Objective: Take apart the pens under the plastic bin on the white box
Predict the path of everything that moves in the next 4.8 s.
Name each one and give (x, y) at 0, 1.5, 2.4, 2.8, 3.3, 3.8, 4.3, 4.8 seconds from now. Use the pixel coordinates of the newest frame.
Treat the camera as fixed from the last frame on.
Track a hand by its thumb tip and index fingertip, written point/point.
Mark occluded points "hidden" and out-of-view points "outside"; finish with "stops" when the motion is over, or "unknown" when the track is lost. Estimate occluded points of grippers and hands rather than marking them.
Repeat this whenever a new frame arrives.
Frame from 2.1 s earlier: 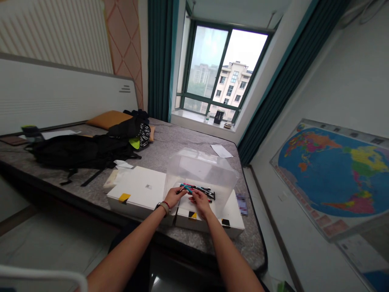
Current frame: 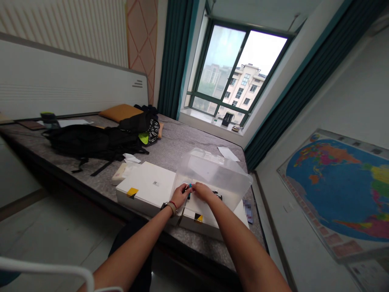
right hand: (195, 191)/(192, 191) (196, 191)/(194, 192) (200, 191)/(196, 185) (202, 190)/(200, 188) (201, 185)/(200, 183) (194, 186)/(193, 185) (194, 192)/(193, 190) (194, 191)/(192, 190)

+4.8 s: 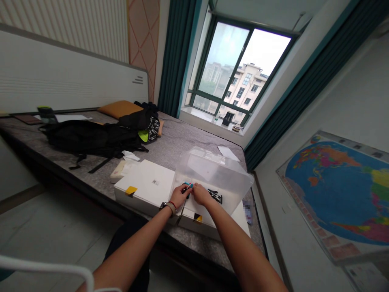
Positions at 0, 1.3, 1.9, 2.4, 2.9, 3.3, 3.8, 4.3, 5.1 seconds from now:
teal and black pen: (188, 188) (189, 189) (210, 202) (208, 200) (206, 201) (206, 202) hidden hidden hidden
left hand: (192, 189)/(193, 189) (194, 190)/(194, 190) (192, 188)/(194, 191) (196, 198)/(196, 201) (195, 199)/(194, 202) (196, 198)/(194, 201) (208, 202)/(206, 197) (206, 205)/(208, 193) (209, 203)/(210, 196)
right hand: (194, 191)/(192, 190) (194, 187)/(194, 188) (211, 195)/(209, 195) (211, 198)/(206, 198) (208, 199)/(204, 201) (207, 199)/(203, 201) (201, 203)/(200, 204) stops

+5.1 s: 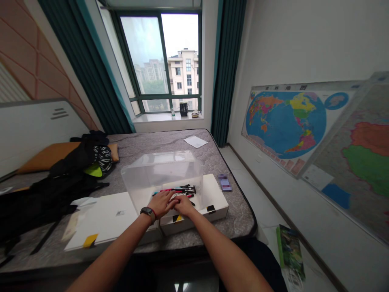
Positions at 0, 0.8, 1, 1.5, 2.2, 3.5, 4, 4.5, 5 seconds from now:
left hand: (176, 200)/(177, 193) (165, 195)/(164, 195) (166, 195)/(165, 196) (163, 199)/(165, 195) (163, 200)/(165, 196) (162, 199)/(164, 196) (159, 198)/(161, 196) stops

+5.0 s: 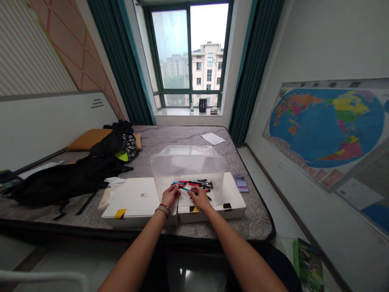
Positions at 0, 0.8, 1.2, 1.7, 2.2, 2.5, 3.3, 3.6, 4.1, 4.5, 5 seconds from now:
teal and black pen: (185, 189) (186, 189) (186, 189) (186, 190) (188, 189) (188, 189) (188, 190) (188, 190) (183, 181) stops
left hand: (179, 186)/(179, 185) (181, 186)/(181, 186) (180, 186)/(181, 186) (181, 187)/(179, 182) (181, 187)/(180, 185) (181, 187)/(180, 185) (180, 187)/(180, 186) (185, 191)/(184, 190) (179, 186)/(179, 186) stops
right hand: (190, 191)/(191, 192) (190, 190)/(190, 193) (190, 190)/(190, 193) (191, 189)/(191, 196) (190, 191)/(191, 190) (190, 191)/(191, 190) (191, 190)/(191, 192) (195, 186)/(194, 189) (195, 178)/(195, 181) (193, 186)/(193, 188) (192, 188)/(191, 188)

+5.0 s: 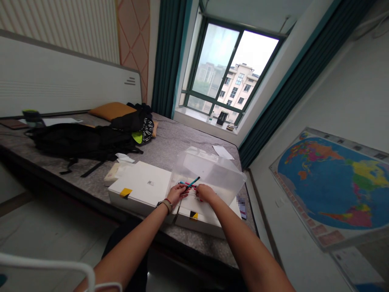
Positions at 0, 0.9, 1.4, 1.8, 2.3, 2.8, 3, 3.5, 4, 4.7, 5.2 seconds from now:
teal and black pen: (192, 183) (196, 187) (197, 188) (198, 190) (195, 194) stops
left hand: (187, 188)/(187, 187) (187, 190)/(187, 188) (188, 191)/(188, 189) (192, 196)/(194, 192) (187, 192)/(193, 191) (189, 197)/(190, 195) stops
right hand: (198, 195)/(197, 194) (206, 184)/(204, 183) (206, 186)/(203, 185) (207, 186)/(206, 187) (204, 192)/(201, 199) (204, 194)/(200, 203) (204, 194)/(200, 203) (204, 195)/(200, 203) (205, 195)/(201, 202) (203, 196)/(201, 194) (202, 198)/(203, 192)

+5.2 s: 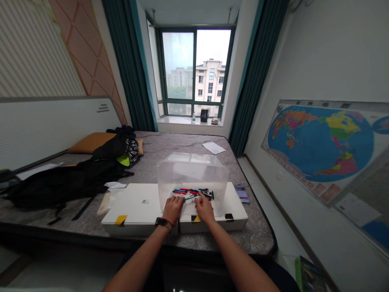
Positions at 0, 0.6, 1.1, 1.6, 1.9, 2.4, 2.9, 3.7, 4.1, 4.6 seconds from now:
teal and black pen: (191, 197) (189, 198) (143, 202) (141, 200) (144, 200) (141, 203) stops
left hand: (184, 202)/(185, 200) (182, 203)/(184, 200) (145, 208)/(148, 204) (143, 205)/(141, 205) (144, 204)/(143, 200) (162, 220)/(163, 215) (191, 211)/(189, 217) (182, 204)/(180, 210) stops
right hand: (197, 199)/(198, 193) (196, 198)/(196, 205) (196, 199)/(196, 206) (196, 199)/(196, 205) (197, 200)/(196, 205) (197, 201)/(196, 206) (197, 202)/(197, 207) (198, 198)/(196, 201) (194, 194)/(193, 196) (187, 190)/(185, 191)

